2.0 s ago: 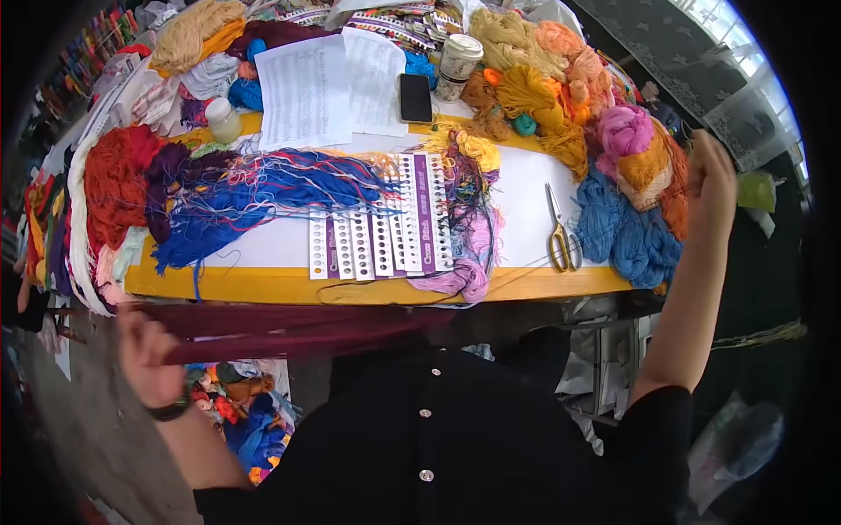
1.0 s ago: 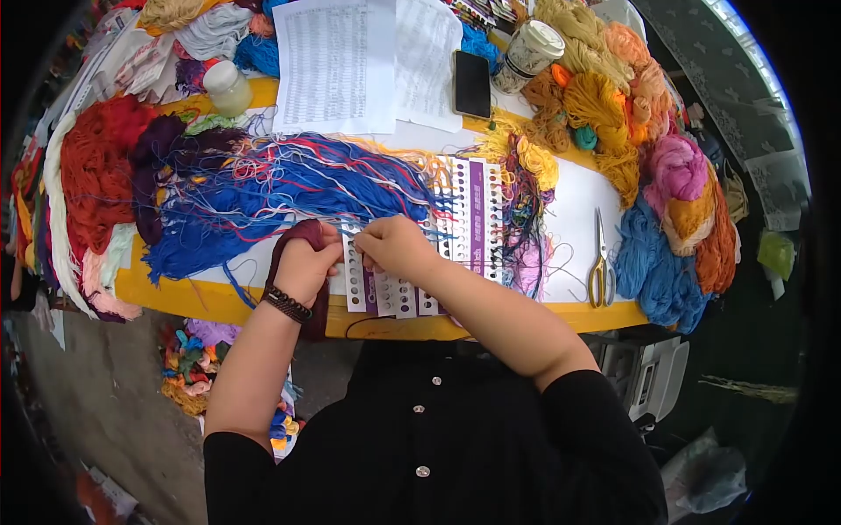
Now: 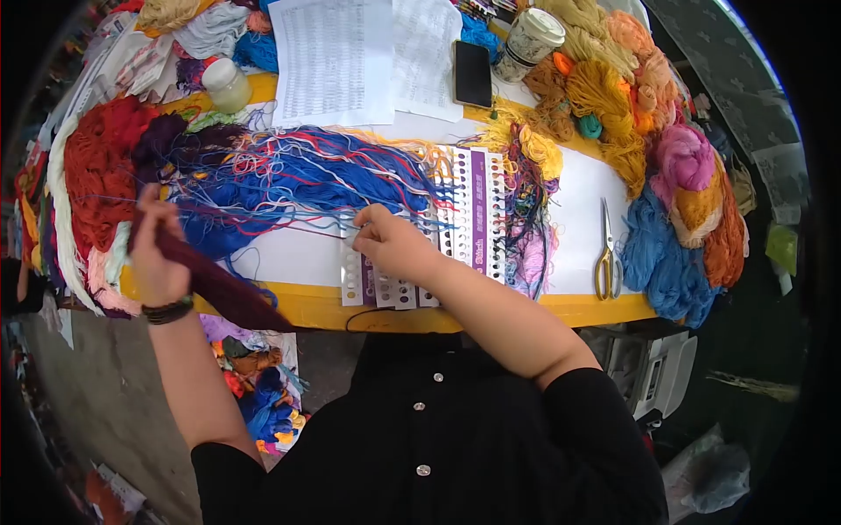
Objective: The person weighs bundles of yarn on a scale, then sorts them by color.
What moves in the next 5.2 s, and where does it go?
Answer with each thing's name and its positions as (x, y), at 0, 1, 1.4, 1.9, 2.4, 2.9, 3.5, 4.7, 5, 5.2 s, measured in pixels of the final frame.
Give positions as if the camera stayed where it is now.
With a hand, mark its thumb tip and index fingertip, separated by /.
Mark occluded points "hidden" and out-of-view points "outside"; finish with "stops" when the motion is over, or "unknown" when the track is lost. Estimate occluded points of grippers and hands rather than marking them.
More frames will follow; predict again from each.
maroon yarn bundle: (208, 278) (289, 296) (289, 301) (290, 295) (297, 297) (282, 295) (308, 255) (311, 253) (219, 283) (275, 276)
left hand: (158, 207)/(160, 187) (322, 278)/(344, 255) (328, 280)/(342, 263) (321, 277)/(343, 273) (329, 280)/(344, 277) (292, 277)/(308, 276) (336, 237)/(356, 240) (329, 227)/(330, 205) (168, 210)/(160, 187) (295, 264)/(302, 228)
right hand: (360, 243)/(363, 225) (340, 278)/(334, 289) (349, 275)/(347, 284) (349, 275)/(346, 288) (349, 280)/(351, 284) (405, 241)/(402, 260) (397, 245)/(398, 249) (398, 238)/(396, 229) (392, 246)/(394, 235) (367, 266)/(364, 257)

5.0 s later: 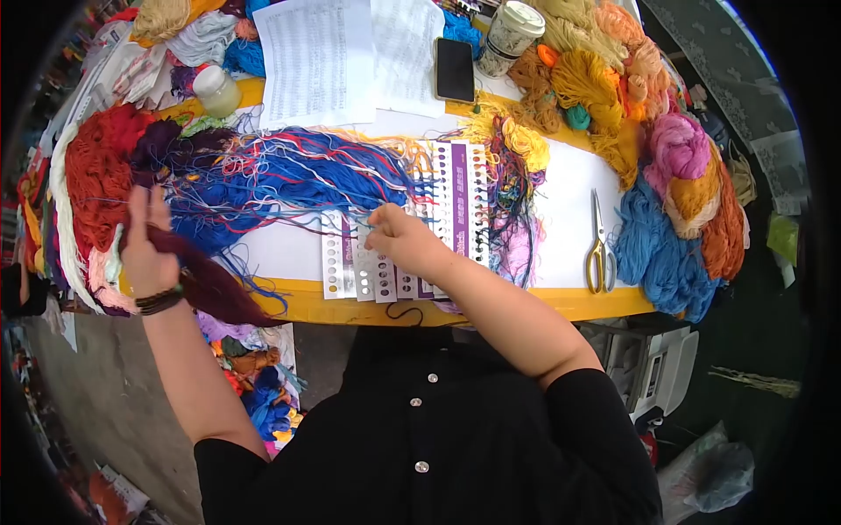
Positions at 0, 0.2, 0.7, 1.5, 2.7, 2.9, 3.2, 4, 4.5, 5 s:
maroon yarn bundle: (208, 278) (253, 267) (262, 304) (332, 227) (265, 246) (313, 268) (316, 272) (340, 235) (362, 219) (350, 218)
left hand: (160, 210)/(153, 188) (269, 256)/(278, 222) (236, 266)/(243, 241) (378, 235)/(373, 224) (278, 236)/(293, 215) (351, 271)/(361, 230) (352, 267)/(369, 234) (371, 225)/(384, 229) (406, 233)/(401, 222) (395, 229)/(390, 218)
right hand: (370, 239)/(373, 229) (336, 256)/(335, 248) (566, 170)/(557, 192) (392, 235)/(396, 248) (373, 251)/(372, 240) (352, 265)/(350, 268) (364, 274)/(358, 281) (424, 237)/(424, 243) (421, 232)/(422, 246) (420, 228)/(420, 238)

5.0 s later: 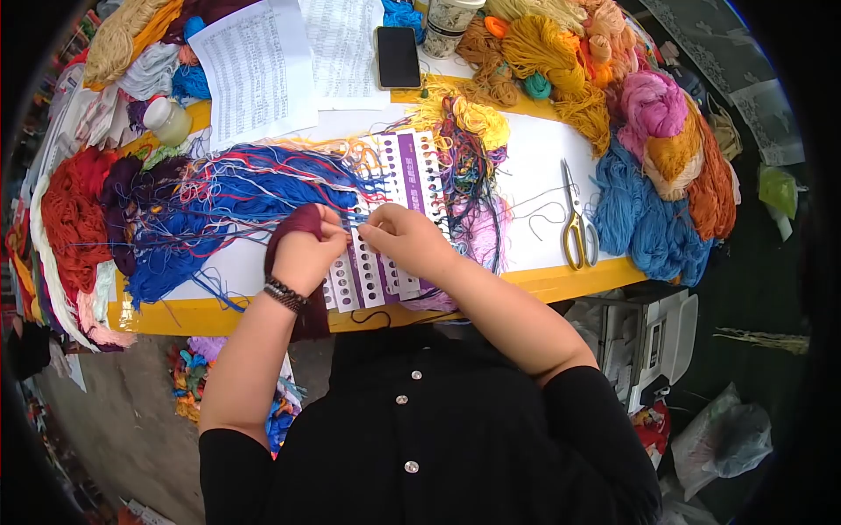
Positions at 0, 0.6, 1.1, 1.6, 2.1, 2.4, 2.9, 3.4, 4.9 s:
maroon yarn bundle: (297, 228) (248, 291) (219, 299) (272, 299) (309, 300) (287, 311) (322, 295) (241, 308) (330, 226)
white and purple thread organizer card: (413, 194) (413, 194) (418, 211) (428, 216) (435, 210) stops
left hand: (344, 232)/(338, 222) (215, 218)/(219, 191) (198, 259)/(215, 238) (287, 283)/(310, 275) (345, 300)/(353, 261) (305, 301)/(320, 265) (362, 295)/(368, 252) (229, 262)/(245, 235) (379, 228)/(375, 206)
right hand: (369, 228)/(373, 237) (371, 239)/(371, 228) (429, 229)/(453, 219) (449, 228)/(453, 226) (370, 295)/(370, 288) (463, 249)/(449, 251) (364, 298)/(359, 298) (632, 160)/(626, 149) (401, 224)/(395, 220)

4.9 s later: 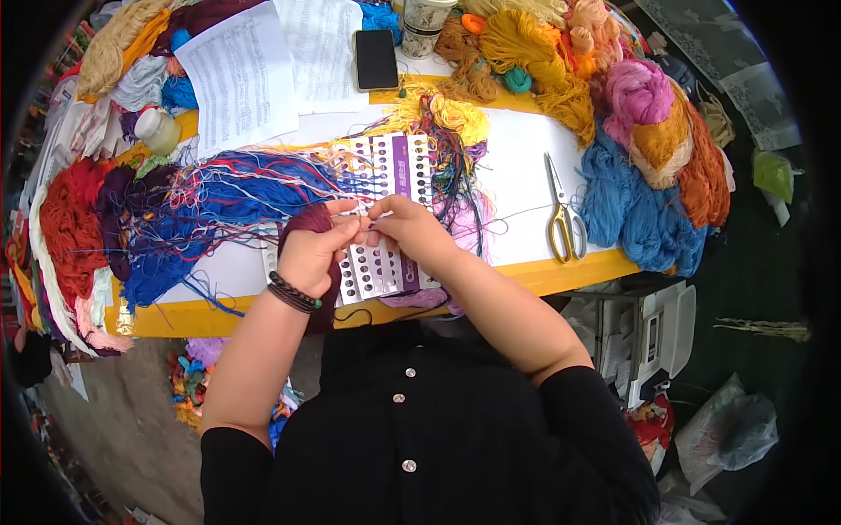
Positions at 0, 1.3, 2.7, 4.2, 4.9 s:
maroon yarn bundle: (307, 226) (287, 278) (320, 230) (231, 286) (295, 285)
left hand: (354, 225)/(351, 205) (325, 284)/(331, 236) (347, 215)/(358, 217) (198, 221)/(207, 199) (324, 291)/(344, 255)
right hand: (377, 221)/(371, 217) (323, 271)/(321, 280) (386, 221)/(386, 234) (380, 236)/(382, 231) (379, 252)/(365, 259)

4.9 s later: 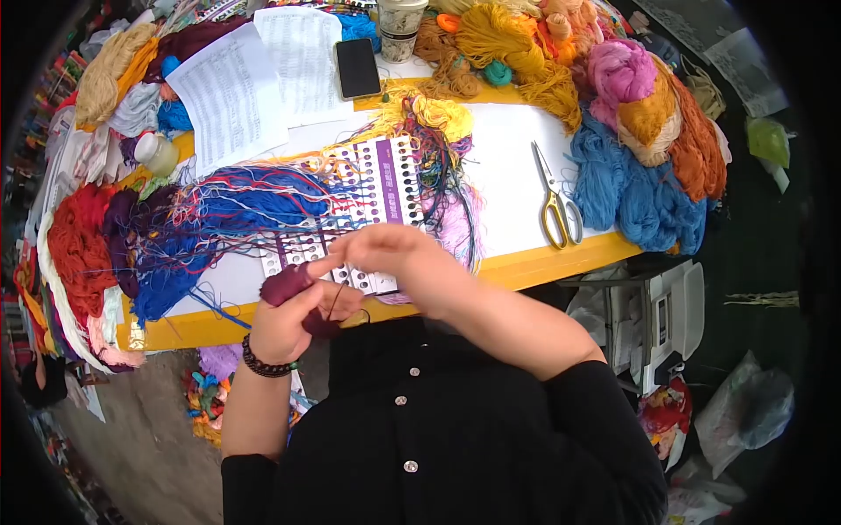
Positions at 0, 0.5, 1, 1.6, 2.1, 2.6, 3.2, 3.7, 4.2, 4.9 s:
maroon yarn bundle: (288, 285) (271, 254) (323, 228) (325, 226) (215, 294) (317, 366) (284, 326) (297, 376) (261, 354) (33, 317)
left hand: (314, 288)/(333, 254) (292, 244)/(310, 234) (368, 227)/(366, 217) (375, 225)/(377, 204) (150, 221)/(153, 197) (284, 418)/(297, 435) (245, 378)/(231, 365) (218, 410)/(205, 401) (233, 401)/(226, 382) unknown
right hand: (360, 246)/(349, 254) (461, 191)/(457, 188) (387, 224)/(392, 239) (393, 222)/(389, 218) (379, 237)/(381, 226) (273, 394)/(231, 365) (185, 435)/(147, 411) (266, 455)/(259, 449) (234, 373)/(220, 350) (346, 320)/(343, 314)

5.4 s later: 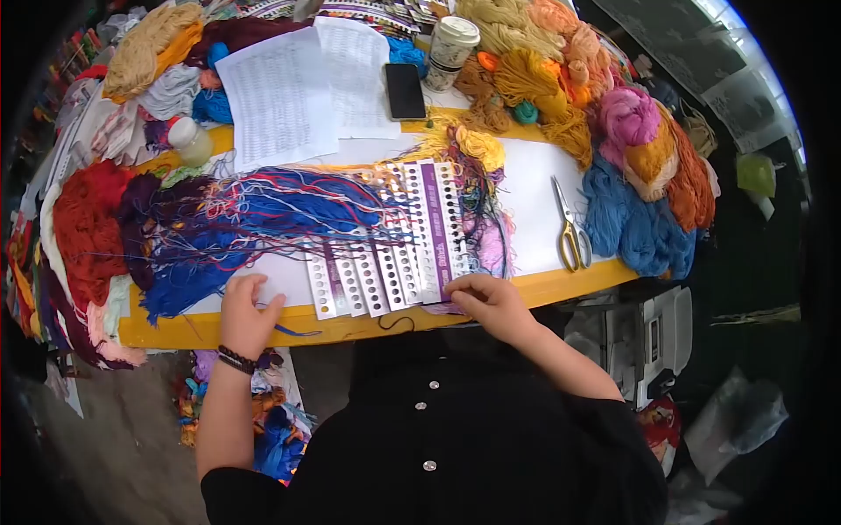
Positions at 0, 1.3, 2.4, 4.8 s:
left hand: (274, 297)/(261, 280) (260, 279)/(243, 261) (263, 284)/(244, 261) unknown
right hand: (456, 297)/(452, 290) (528, 273)/(536, 251) (527, 273)/(537, 255) unknown

